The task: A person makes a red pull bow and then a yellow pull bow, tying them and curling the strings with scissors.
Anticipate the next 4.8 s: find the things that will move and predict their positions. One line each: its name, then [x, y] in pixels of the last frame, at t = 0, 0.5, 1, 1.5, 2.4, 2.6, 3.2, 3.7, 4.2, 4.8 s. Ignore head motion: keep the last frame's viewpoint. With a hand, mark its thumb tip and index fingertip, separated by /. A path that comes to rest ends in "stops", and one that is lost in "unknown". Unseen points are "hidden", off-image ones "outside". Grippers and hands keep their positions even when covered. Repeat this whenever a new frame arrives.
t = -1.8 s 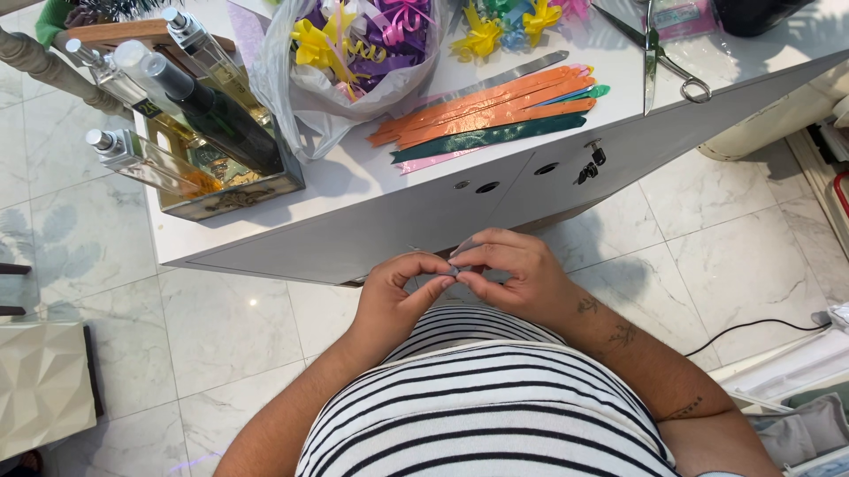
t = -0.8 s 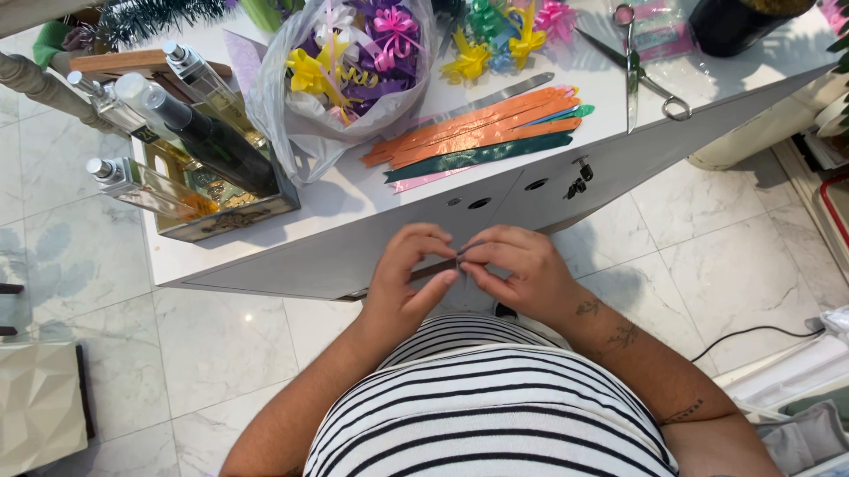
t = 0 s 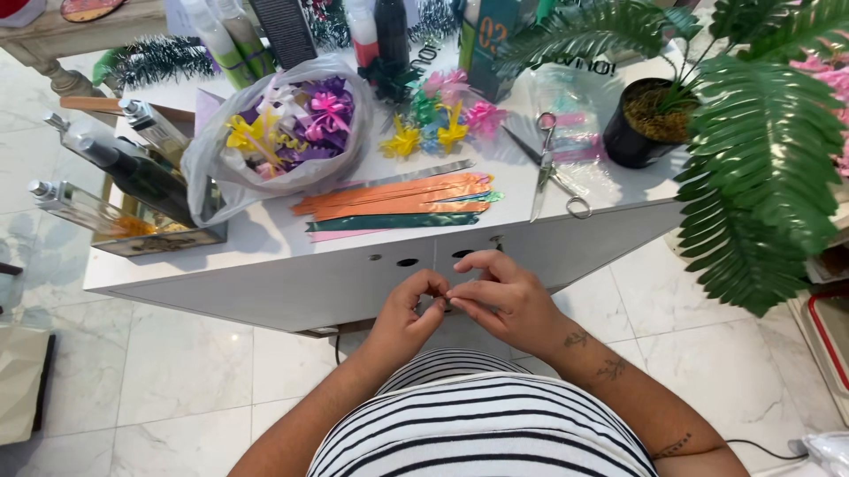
silver ribbon pull bow: [446, 302] [467, 321] [476, 329] [468, 327] [469, 317] [469, 329] [463, 307] [469, 331] [463, 320] [466, 333]
left hand: [444, 301]/[448, 298] [483, 330]/[487, 323] [475, 334]/[478, 331] [471, 327]/[469, 319] [463, 318]/[466, 310] [463, 318]/[467, 314] [457, 318]/[455, 315] [455, 318]/[452, 316] [455, 319]/[452, 320] [460, 323]/[454, 328]
right hand: [459, 295]/[452, 294] [477, 311]/[475, 314] [492, 321]/[490, 320] [482, 328]/[479, 328] [492, 291]/[488, 297] [488, 293]/[483, 296] [476, 294]/[471, 294] [476, 286]/[473, 286] [475, 265]/[470, 267] [480, 239]/[479, 234]

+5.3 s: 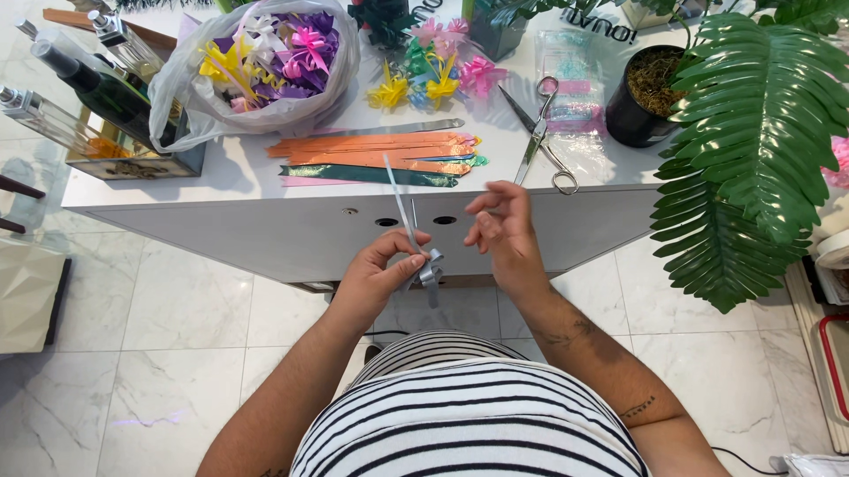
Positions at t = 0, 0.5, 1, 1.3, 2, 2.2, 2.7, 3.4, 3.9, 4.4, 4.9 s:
silver ribbon pull bow: [428, 268] [435, 277] [431, 276] [430, 278] [429, 292] [434, 298] [439, 303] [451, 308] [441, 325] [419, 264] [423, 264]
left hand: [425, 260]/[424, 263] [433, 259]/[425, 261] [429, 262]/[423, 265] [428, 268]/[419, 272] [431, 282]/[422, 287] [433, 289]/[423, 292] [440, 292]/[431, 296] [452, 304]/[446, 301] [446, 315]/[442, 321] [406, 254]/[414, 249] [412, 263]/[418, 252]
right hand: [486, 214]/[488, 189] [426, 256]/[428, 250] [422, 244]/[430, 250] [422, 235]/[433, 241] [432, 211]/[439, 219] [436, 211]/[444, 219] [443, 214]/[451, 223] [441, 280]/[448, 284] [444, 271]/[444, 270] [430, 282]/[433, 282] [432, 295]/[433, 291]

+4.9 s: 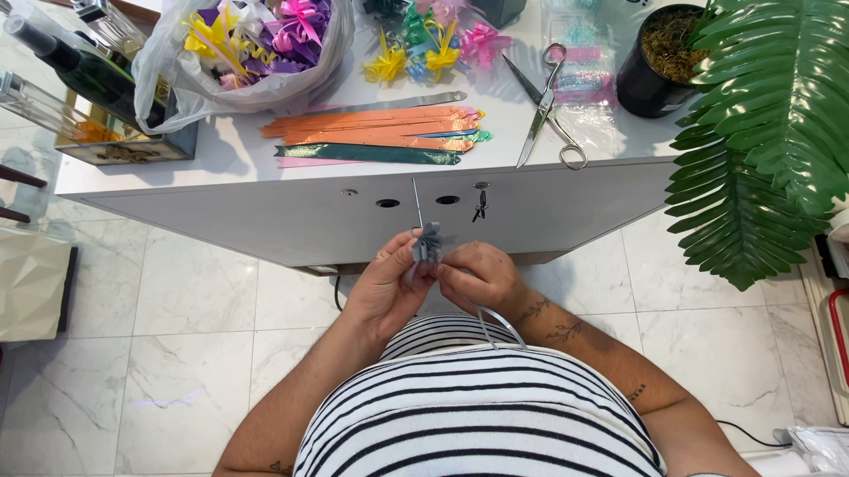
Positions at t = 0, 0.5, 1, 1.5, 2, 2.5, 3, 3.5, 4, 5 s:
silver ribbon pull bow: [427, 245] [428, 221] [439, 226] [432, 220] [432, 234] [444, 308] [424, 271] [433, 221] [438, 227] [450, 277]
left hand: [416, 244]/[422, 233] [420, 219]/[420, 211] [429, 224]/[428, 220] [422, 223]/[423, 221] [423, 231]/[424, 233] [442, 298]/[440, 301] [414, 263]/[426, 260] [424, 221]/[426, 210] [434, 229]/[433, 223] [444, 276]/[447, 264]
right hand: [437, 276]/[438, 272] [425, 273]/[429, 267] [433, 271]/[425, 263] [436, 256]/[424, 248] [482, 253]/[476, 232] [444, 284]/[421, 284] [454, 249]/[447, 244] [429, 264]/[439, 267] [441, 267]/[436, 261] [459, 246]/[454, 256]

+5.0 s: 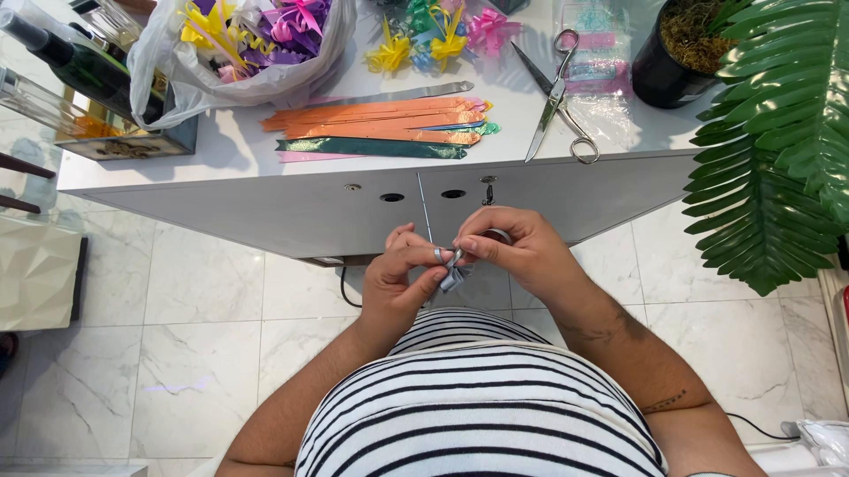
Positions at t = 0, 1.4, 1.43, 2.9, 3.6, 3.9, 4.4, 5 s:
silver ribbon pull bow: [452, 272] [455, 326] [455, 327] [441, 288] [431, 260] [440, 257] [442, 251] [444, 263]
left hand: [447, 270]/[450, 258] [457, 320]/[462, 309] [456, 321]/[463, 310] [436, 278]/[445, 255] [415, 263]/[415, 231] [435, 255]/[419, 216] [438, 252]/[426, 225] [439, 248]/[430, 223]
right hand: [462, 240]/[456, 250] [455, 300]/[455, 300] [456, 303]/[458, 302] [433, 268]/[440, 282] [441, 248]/[447, 261] [444, 243]/[440, 251] [449, 240]/[440, 242] [447, 243]/[439, 239]

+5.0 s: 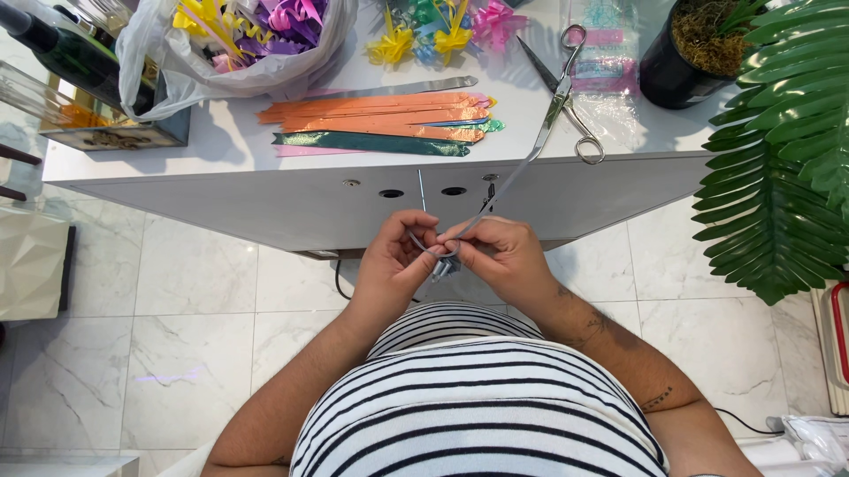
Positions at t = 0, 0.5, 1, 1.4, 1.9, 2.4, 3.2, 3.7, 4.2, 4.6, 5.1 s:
silver ribbon pull bow: [446, 262] [455, 266] [456, 265] [474, 273] [467, 275] [472, 281] [459, 252] [447, 243] [421, 234] [425, 241] [417, 233]
left hand: [441, 247]/[432, 221] [448, 255]/[446, 250] [451, 259]/[452, 261] [460, 267]/[451, 267] [453, 262]/[452, 258] [460, 268]/[459, 266] [438, 236]/[442, 243] [408, 232]/[413, 237] [392, 223]/[404, 228] [384, 223]/[400, 231] [367, 221]/[379, 232]
right hand: [449, 242]/[441, 238] [459, 239]/[449, 242] [459, 244]/[449, 244] [466, 233]/[457, 238] [470, 223]/[460, 225] [474, 230]/[466, 231] [488, 224]/[507, 174] [484, 248]/[509, 195] [504, 236]/[531, 196] [514, 218]/[540, 189] [499, 227]/[523, 202]

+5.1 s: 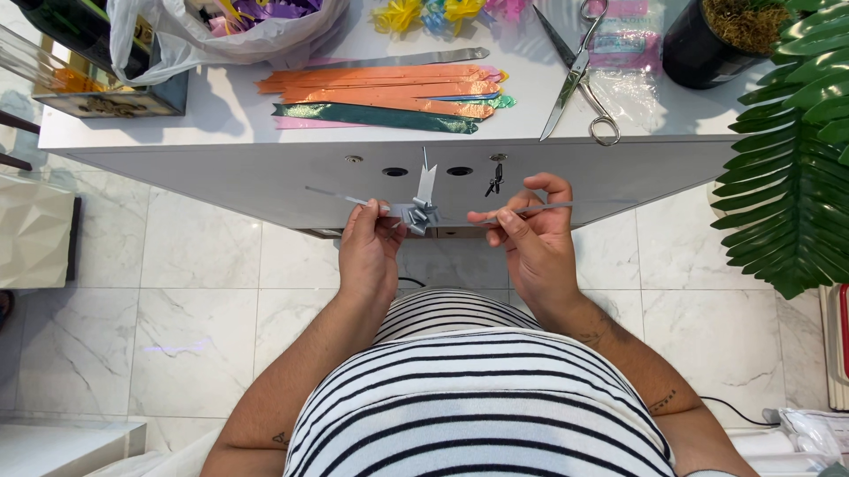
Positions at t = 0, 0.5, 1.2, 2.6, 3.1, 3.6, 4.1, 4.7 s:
silver ribbon pull bow: [421, 215] [420, 210] [404, 214] [410, 221] [410, 214] [360, 178] [349, 163] [331, 172]
metal scissors: [578, 69] [578, 69] [578, 69] [578, 69] [577, 66] [587, 61] [509, 138] [383, 230]
left hand: [370, 200]/[381, 212] [369, 199]/[381, 209] [359, 198]/[373, 206] [415, 231]/[408, 197] [404, 221]/[411, 197] [362, 185]/[366, 166] [348, 179]/[334, 166] [329, 188]/[315, 177]
right hand: [505, 210]/[532, 185] [510, 210]/[541, 186] [498, 215]/[515, 184] [494, 234]/[494, 199] [587, 105]/[590, 78] [589, 99]/[597, 85] [521, 156]/[522, 144] [390, 223]/[397, 213]

